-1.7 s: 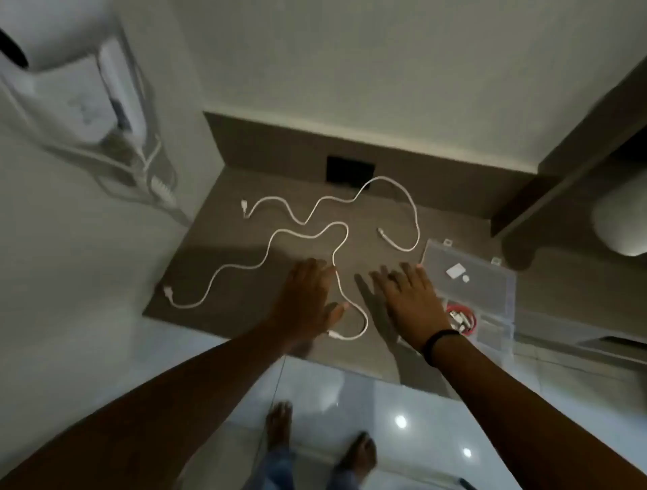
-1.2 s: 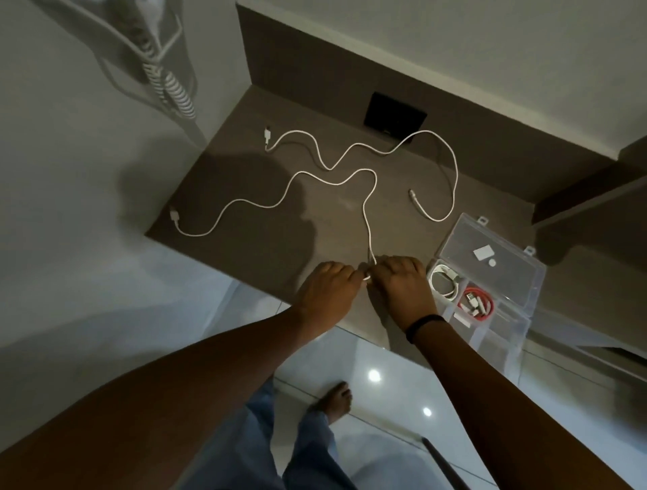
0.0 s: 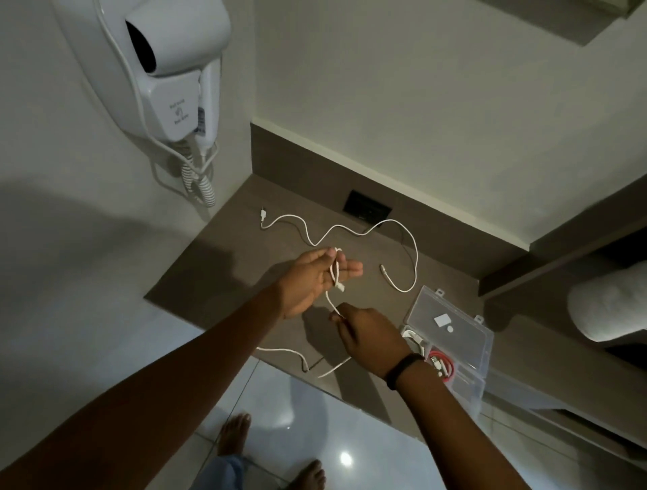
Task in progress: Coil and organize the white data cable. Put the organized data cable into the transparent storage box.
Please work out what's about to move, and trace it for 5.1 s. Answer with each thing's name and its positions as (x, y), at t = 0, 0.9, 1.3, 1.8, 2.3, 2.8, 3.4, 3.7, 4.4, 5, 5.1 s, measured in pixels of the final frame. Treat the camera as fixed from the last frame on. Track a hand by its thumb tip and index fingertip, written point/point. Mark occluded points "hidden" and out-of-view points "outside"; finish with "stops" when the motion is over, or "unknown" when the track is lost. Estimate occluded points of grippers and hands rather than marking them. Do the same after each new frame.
white data cable: (334, 288) (366, 294) (368, 260) (393, 296) (421, 340) (417, 369) (406, 374) (401, 374) (397, 377) stops
left hand: (334, 252)/(345, 262) (365, 276)/(379, 293) (364, 237)/(380, 250) (383, 275)/(391, 294) (411, 325)/(421, 338) (408, 357)/(401, 356) (396, 357)/(390, 360) (395, 362)/(387, 364) (396, 377)/(390, 356) stops
right hand: (336, 318)/(338, 322) (379, 279)/(378, 278) (365, 316)/(357, 302) (406, 272)/(411, 277) (421, 353)/(415, 343) (420, 386)/(425, 383) (410, 388)/(420, 369) (412, 389)/(417, 356) (402, 401)/(410, 371) (405, 394)/(408, 384) (407, 390)/(407, 384)

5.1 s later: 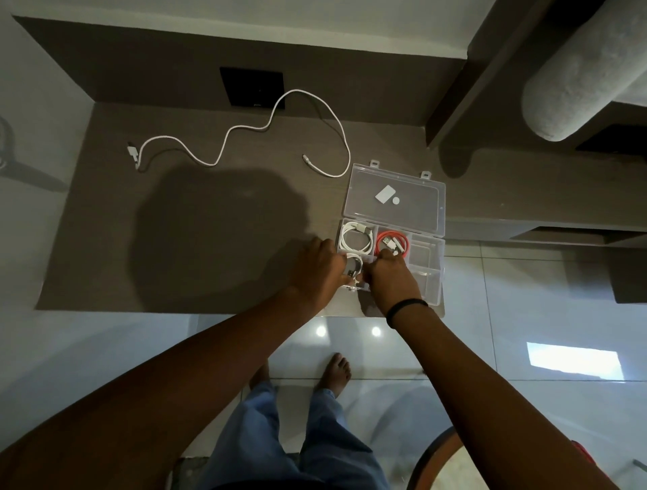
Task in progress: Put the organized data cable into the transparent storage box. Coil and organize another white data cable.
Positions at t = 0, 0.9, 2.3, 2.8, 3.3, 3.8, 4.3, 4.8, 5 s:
white data cable: (255, 128) (255, 128) (287, 159) (290, 157) (281, 182) (271, 170) (307, 196) (281, 172) (316, 212)
left hand: (351, 276)/(338, 257) (347, 267)/(344, 253) (267, 112)/(288, 112) (236, 110)/(269, 131) (249, 144)/(282, 162) (230, 124)/(260, 137) (268, 163)/(281, 185) (259, 154)/(280, 175) (295, 187)/(313, 216)
right hand: (368, 279)/(368, 273) (370, 276)/(374, 267) (295, 188)/(297, 183) (276, 121)/(267, 122) (262, 139)/(268, 143) (272, 235)/(270, 227) (332, 179)/(324, 168) (296, 207)/(285, 195) (325, 170)/(338, 162)

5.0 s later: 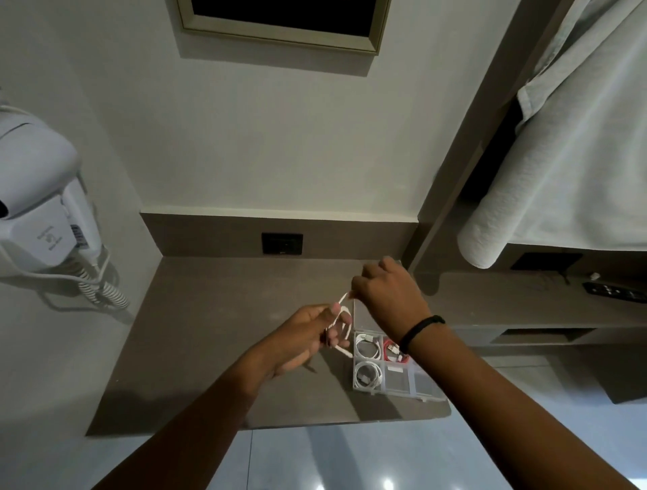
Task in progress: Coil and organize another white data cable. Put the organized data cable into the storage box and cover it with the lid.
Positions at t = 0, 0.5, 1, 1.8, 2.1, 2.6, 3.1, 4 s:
white data cable: (341, 323) (366, 323) (415, 358) (412, 369) (409, 375) (409, 373) (408, 375) (407, 367)
transparent storage box with hinged lid: (396, 359) (396, 359) (396, 359) (396, 359) (396, 359) (396, 359) (396, 359) (393, 342)
left hand: (338, 305)/(350, 322) (353, 308)/(365, 314) (396, 362)/(394, 361) (400, 368)/(396, 359) (389, 389)/(390, 370) (397, 387)/(391, 365) (396, 375)/(385, 362) (347, 318)/(357, 334)
right hand: (352, 294)/(358, 289) (378, 323)/(364, 323) (411, 371)/(416, 368) (406, 379)/(410, 360) (411, 382)/(407, 365) (410, 384)/(409, 372) (409, 384)/(408, 374) (435, 348)/(428, 341)

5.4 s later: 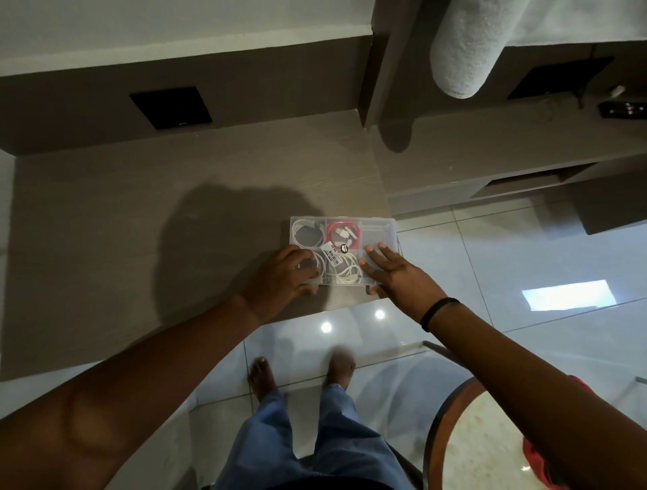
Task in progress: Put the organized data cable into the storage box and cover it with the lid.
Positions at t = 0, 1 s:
left hand: (310, 294)/(313, 272) (327, 311)/(310, 268)
right hand: (384, 301)/(369, 266) (364, 306)/(374, 271)

